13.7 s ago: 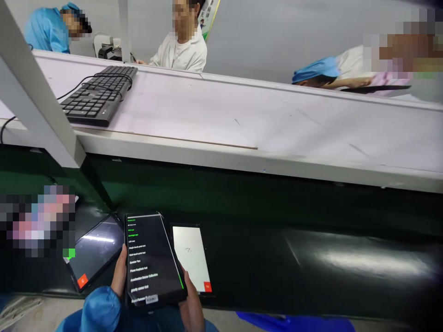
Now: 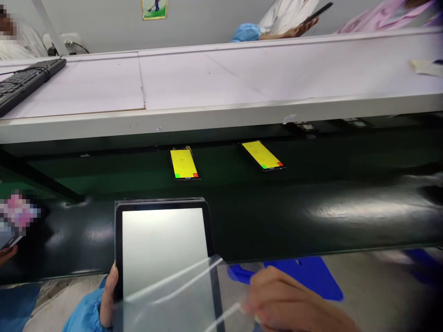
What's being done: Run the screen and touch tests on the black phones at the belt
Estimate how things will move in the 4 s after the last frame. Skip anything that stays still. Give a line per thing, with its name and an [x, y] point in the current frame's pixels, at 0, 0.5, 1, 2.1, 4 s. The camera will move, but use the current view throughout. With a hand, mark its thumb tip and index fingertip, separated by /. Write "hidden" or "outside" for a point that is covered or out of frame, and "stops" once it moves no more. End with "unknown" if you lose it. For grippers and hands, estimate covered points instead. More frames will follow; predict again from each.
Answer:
clear protective screen film: hidden hidden [182, 259] [216, 276] [180, 262]

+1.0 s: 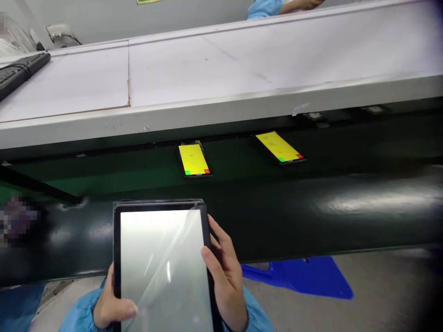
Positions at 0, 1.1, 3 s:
clear protective screen film: [173, 272] [205, 302] [167, 280]
left hand: [135, 311]/[141, 255] outside/[143, 290] [109, 281]/[133, 245]
right hand: [205, 240]/[208, 218] [218, 258]/[215, 235] [186, 283]/[206, 224]

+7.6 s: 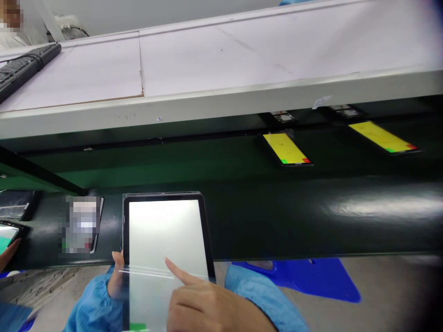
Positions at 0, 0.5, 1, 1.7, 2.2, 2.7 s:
black tablet: [168, 273] [169, 271] [170, 271] [170, 270] [168, 267] [166, 263]
clear protective screen film: [163, 295] [160, 278] [161, 287] hidden hidden hidden
right hand: [172, 320]/outside [174, 286]/[176, 312] [180, 302]/[182, 302] [230, 249]/[224, 243] [199, 272]/[183, 269] [167, 309]/[154, 297]

